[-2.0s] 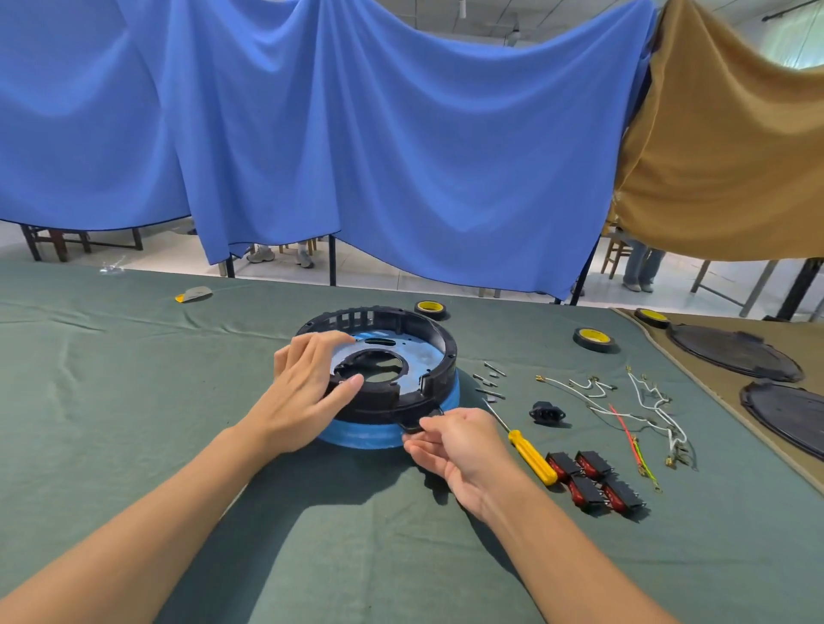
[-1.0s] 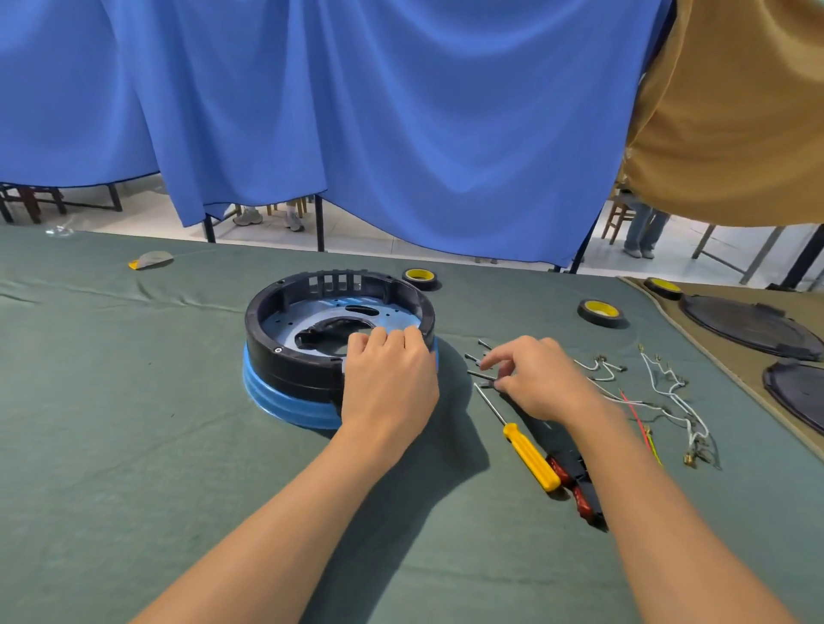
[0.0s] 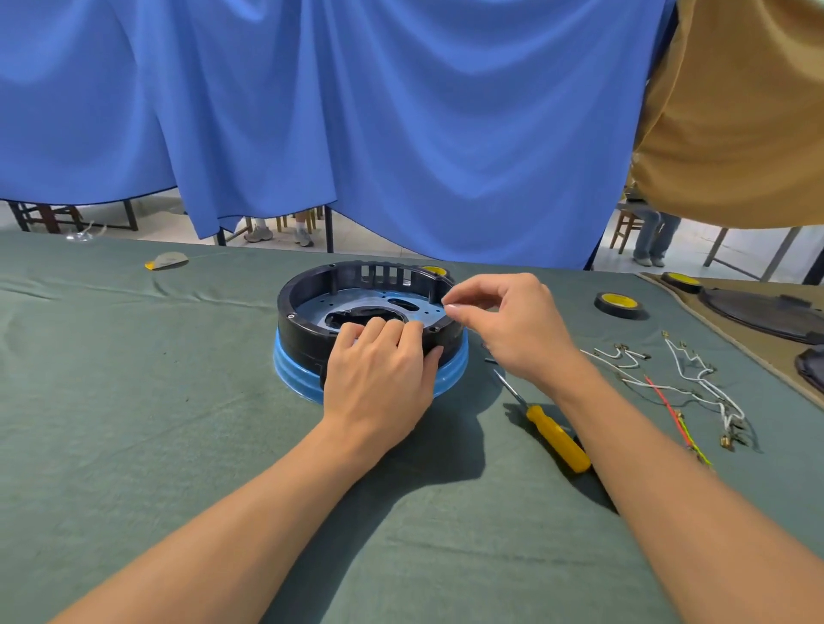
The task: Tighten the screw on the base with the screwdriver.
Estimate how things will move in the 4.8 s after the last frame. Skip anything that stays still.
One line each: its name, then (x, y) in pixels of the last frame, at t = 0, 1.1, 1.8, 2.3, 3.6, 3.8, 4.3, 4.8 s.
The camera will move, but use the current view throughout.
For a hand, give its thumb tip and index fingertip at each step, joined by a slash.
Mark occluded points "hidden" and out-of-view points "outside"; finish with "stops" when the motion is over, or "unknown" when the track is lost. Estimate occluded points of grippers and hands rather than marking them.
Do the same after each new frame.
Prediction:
round blue and black appliance base: (371, 332) (368, 332) (373, 329) (373, 330) (371, 325) (371, 319) (367, 269) (370, 250)
long silver screw: (502, 364) (502, 364) (502, 364) (493, 364) (466, 298) (472, 292) (511, 254) (506, 162)
left hand: (428, 345)/(403, 345) (431, 342)/(411, 342) (424, 341)/(413, 337) (432, 357)/(420, 334) (439, 390)/(411, 313) (425, 380)/(404, 305) (435, 304)/(384, 228) (386, 95)/(339, 156)
right hand: (447, 305)/(442, 306) (440, 324)/(426, 326) (531, 339)/(513, 338) (505, 362)/(489, 361) (461, 310)/(468, 293) (466, 305)/(471, 287) (509, 262)/(515, 245) (528, 165)/(537, 143)

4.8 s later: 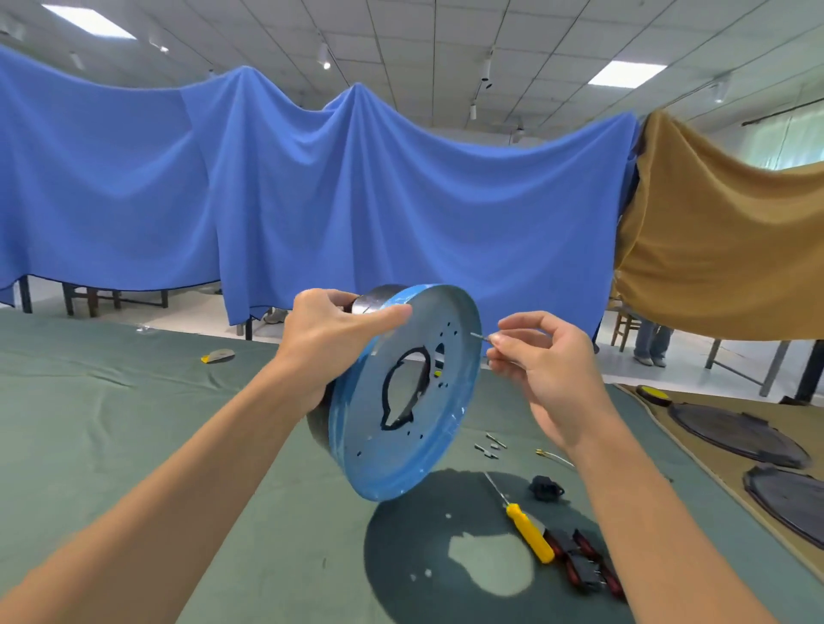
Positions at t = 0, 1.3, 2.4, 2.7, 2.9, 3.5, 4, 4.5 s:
round blue and black appliance base: (397, 389) (443, 534) (442, 541) (441, 541) (445, 544) stops
long silver screw: (482, 337) (398, 432) (383, 444) stops
left hand: (413, 309)/(381, 327) (379, 429)/(377, 480) (377, 412)/(378, 483) (386, 439)/(372, 480) (358, 482)/(344, 483) stops
right hand: (495, 339)/(499, 329) (417, 416)/(395, 411) (392, 426)/(370, 416) (396, 427)/(371, 421) (398, 424)/(375, 420) (398, 427)/(377, 420) (398, 429)/(394, 422) (374, 425)/(381, 417)

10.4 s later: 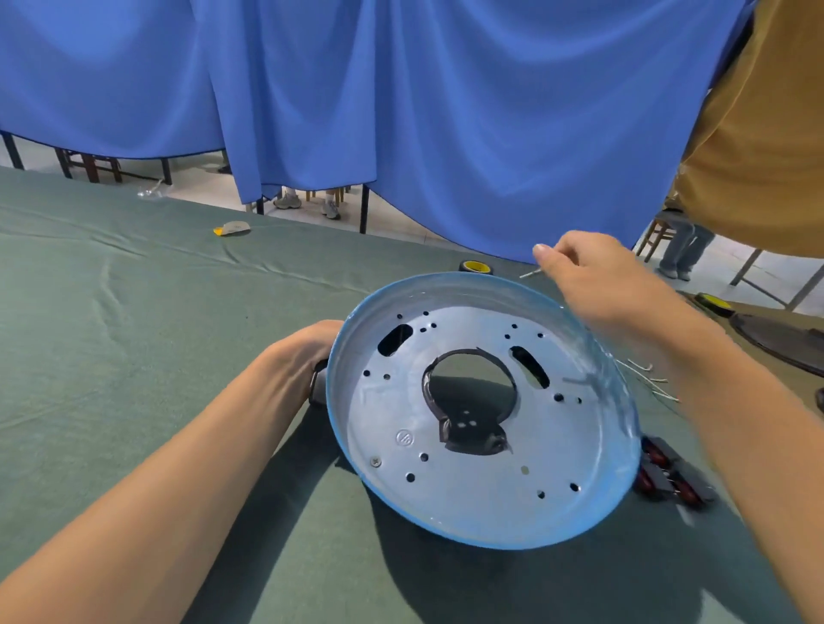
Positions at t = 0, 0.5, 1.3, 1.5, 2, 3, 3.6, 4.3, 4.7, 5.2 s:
round blue and black appliance base: (479, 408) (450, 345) (445, 332) (454, 329) (461, 334) (460, 324) (455, 339) (433, 292) (429, 283) (451, 284)
long silver screw: (530, 273) (552, 269) (550, 289) (550, 293) (438, 320) (505, 265) (489, 315) (473, 365) (448, 370) hidden
right hand: (536, 243)/(554, 279) (562, 248)/(570, 278) (560, 302)/(536, 327) (577, 275)/(563, 310) (445, 292)/(466, 313) (527, 245)/(533, 278) (460, 345)/(470, 350) (483, 361)/(473, 364) (459, 364)/(445, 365) (438, 370)/(439, 378)

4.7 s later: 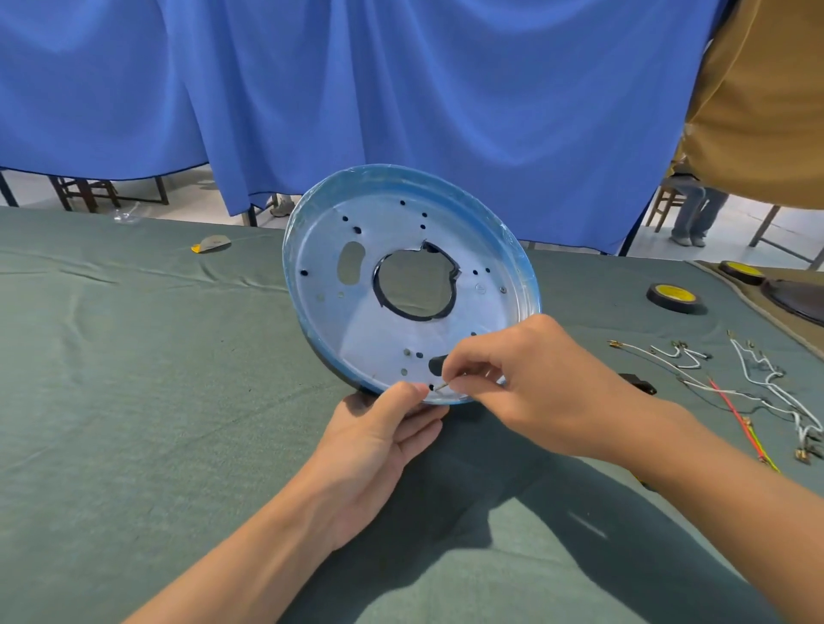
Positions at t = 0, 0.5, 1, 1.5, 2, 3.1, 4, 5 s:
round blue and black appliance base: (412, 286) (436, 286) (415, 330) (423, 336) (431, 347) (449, 342) (443, 336) (443, 337)
left hand: (436, 389)/(437, 375) (444, 398)/(462, 386) (420, 376)/(442, 402) (426, 386)/(446, 421) (423, 370)/(447, 439) (367, 340)/(387, 377) (336, 293)/(353, 364) (337, 295)/(350, 364)
right hand: (454, 379)/(438, 380) (430, 388)/(432, 397) (425, 368)/(422, 379) (419, 381)/(425, 388) (416, 378)/(427, 393) (361, 355)/(386, 373) (344, 318)/(329, 325) (336, 315)/(334, 319)

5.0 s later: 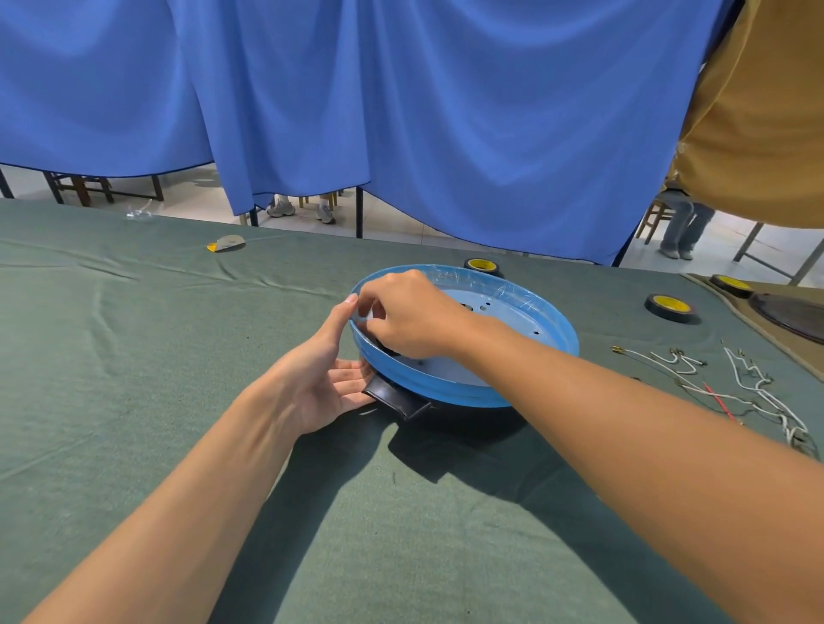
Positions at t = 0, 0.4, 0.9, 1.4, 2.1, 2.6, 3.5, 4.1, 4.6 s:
round blue and black appliance base: (463, 338) (461, 340) (436, 338) (460, 372) (537, 424) (541, 427) (545, 424) (546, 424) (543, 433)
yellow-handled screwdriver: hidden hidden (636, 438) (647, 301) (545, 264) (505, 234) (479, 246) (476, 252) (470, 259)
long silver screw: hidden (364, 328) hidden hidden (453, 337) (456, 335) (461, 332) (458, 333) (453, 340)
left hand: (367, 297)/(373, 363) (370, 302)/(373, 359) (358, 305)/(358, 359) (376, 333)/(378, 360) (464, 306)/(457, 363) (450, 300)/(459, 329) (467, 302)/(467, 359) (467, 303)/(462, 359) (469, 304)/(471, 350)
right hand: (364, 316)/(361, 320) (370, 300)/(371, 307) (574, 394)/(598, 404) (623, 298)/(612, 306) (524, 246)/(538, 233) (491, 231)/(496, 208) (457, 222)/(495, 234) (464, 248)/(471, 248) (449, 257)/(462, 258)

